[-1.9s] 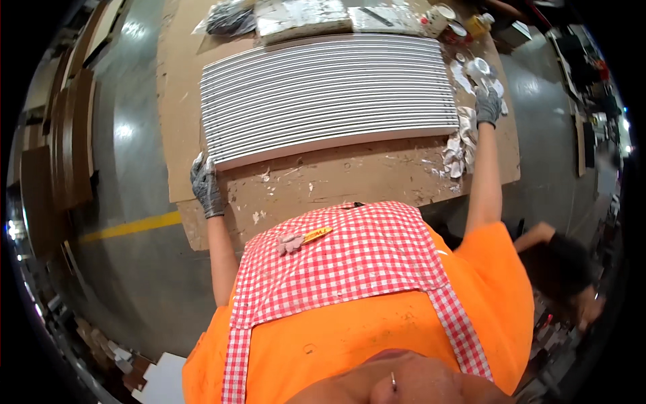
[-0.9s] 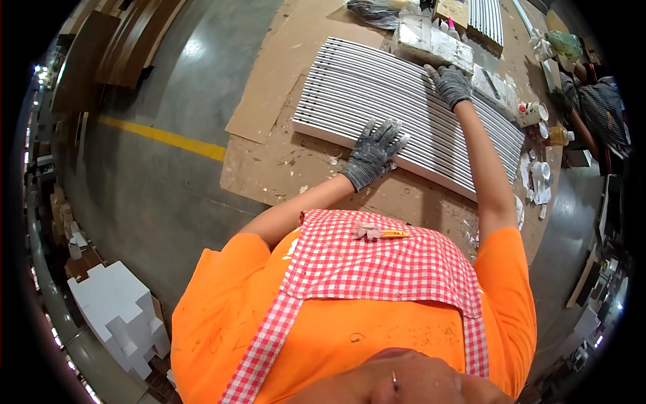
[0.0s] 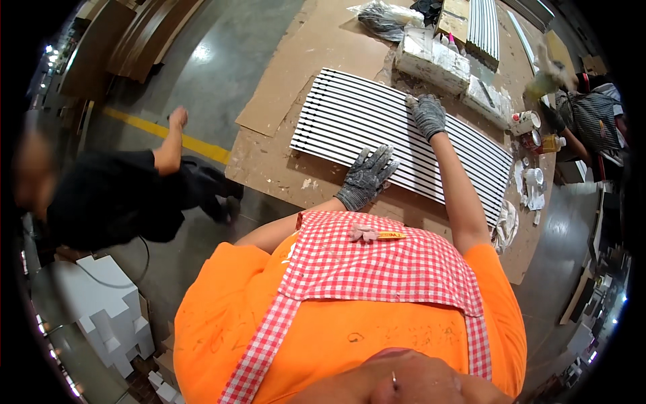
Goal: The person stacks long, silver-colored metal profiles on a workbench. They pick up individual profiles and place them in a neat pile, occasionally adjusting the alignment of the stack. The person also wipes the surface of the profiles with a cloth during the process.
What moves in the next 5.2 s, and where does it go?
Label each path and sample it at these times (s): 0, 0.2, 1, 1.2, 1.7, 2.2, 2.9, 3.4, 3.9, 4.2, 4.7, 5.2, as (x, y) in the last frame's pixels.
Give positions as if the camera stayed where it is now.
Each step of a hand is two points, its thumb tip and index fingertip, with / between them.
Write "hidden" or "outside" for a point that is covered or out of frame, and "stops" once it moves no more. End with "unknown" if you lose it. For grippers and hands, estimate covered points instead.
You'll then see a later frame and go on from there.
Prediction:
bundle of long white profiles: (416, 109) (417, 109) (408, 115) (406, 119) (414, 124) (409, 124) (401, 113) (400, 111) (398, 108) (394, 107) stops
left hand: (390, 183)/(397, 161) (392, 184)/(394, 159) (306, 81)/(302, 80) (326, 77)/(310, 70) (339, 71)/(321, 71) (329, 68)/(314, 74) (298, 85)/(299, 60) (299, 91)/(308, 61) (300, 85)/(306, 58) (294, 85)/(303, 58) (299, 87)/(299, 56) (298, 85)/(296, 55)
right hand: (408, 99)/(420, 99) (410, 100)/(421, 98) (495, 147)/(510, 154) (496, 144)/(507, 150) (499, 149)/(507, 155) (494, 150)/(500, 154) (487, 153)/(494, 144) (486, 168)/(496, 140) (483, 164)/(494, 143) (478, 161)/(487, 138) (475, 162)/(488, 142) (471, 157)/(487, 135)

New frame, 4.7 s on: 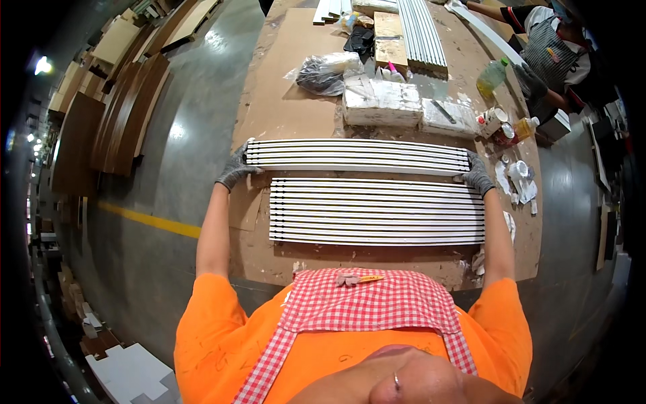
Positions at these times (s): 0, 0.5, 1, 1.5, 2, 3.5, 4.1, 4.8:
bundle of long white profiles: (359, 154) (359, 151) (360, 150) (371, 154) (383, 159) (382, 142) stops
left hand: (262, 171)/(254, 139) (261, 169)/(251, 138) (260, 167)/(252, 139) (262, 138)/(260, 156) (276, 135)/(272, 148) (289, 151)/(278, 119) (291, 141)/(271, 113) (292, 125)/(276, 117)
right hand: (455, 179)/(462, 152) (450, 174)/(459, 143) (454, 175)/(461, 145) (481, 152)/(478, 163) (488, 153)/(490, 161) (477, 168)/(483, 139) (480, 151)/(487, 137) (482, 147)/(483, 138)

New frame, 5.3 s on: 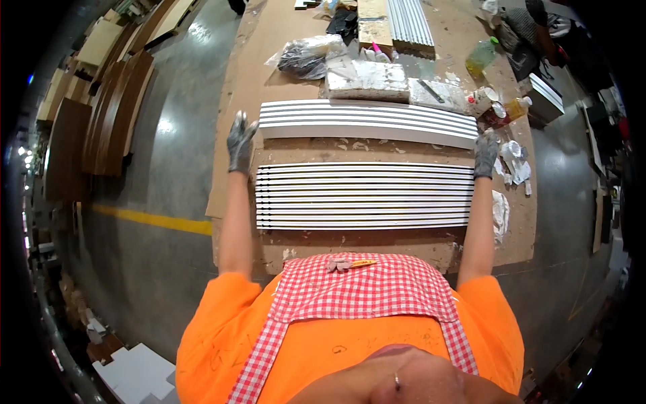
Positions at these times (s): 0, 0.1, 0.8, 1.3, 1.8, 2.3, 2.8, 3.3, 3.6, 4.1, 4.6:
thin bundle of long white profiles: (367, 174) (367, 174) (375, 170) (377, 162) (377, 163) (375, 161) (372, 158) (377, 161) (376, 162) (376, 164) (384, 163)
left hand: (255, 125)/(242, 114) (251, 151)/(245, 136) (260, 182)/(260, 157) (258, 174)/(257, 155) (256, 173)/(251, 152) (258, 171)/(253, 153) (260, 180)/(255, 155) (260, 176)/(252, 147) (260, 171)/(255, 146) (276, 171)/(256, 139) (274, 175)/(273, 145)
right hand: (478, 135)/(482, 128) (470, 155)/(475, 148) (481, 165)/(482, 161) (477, 162)/(479, 157) (467, 171)/(472, 149) (461, 173)/(470, 149) (456, 168)/(467, 147) (460, 174)/(470, 151) (449, 169)/(465, 148) (383, 168)/(395, 147) (416, 180)/(425, 152)

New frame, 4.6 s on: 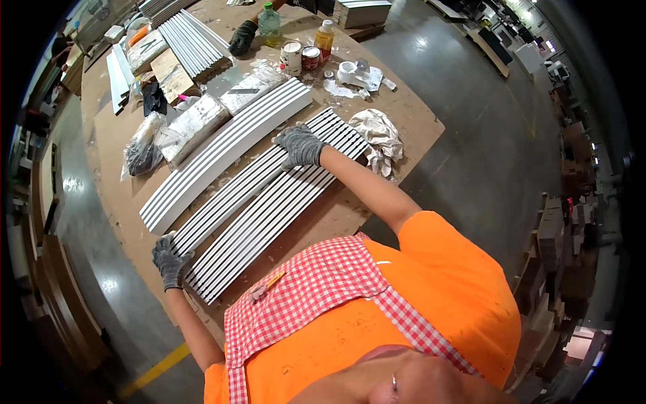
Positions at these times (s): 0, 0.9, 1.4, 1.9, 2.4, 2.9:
thin bundle of long white profiles: (252, 177) (241, 183) (237, 185) stops
left hand: (191, 255)/(172, 234) (185, 261)/(165, 242) (178, 267)/(156, 255) (193, 261)/(158, 256) (192, 261)/(162, 251) (188, 263)/(165, 252)
right hand: (285, 167)/(276, 140) (281, 162)/(263, 136) (316, 134)/(311, 105) (326, 127)/(322, 101) (325, 129)/(318, 107) (324, 130)/(315, 109)

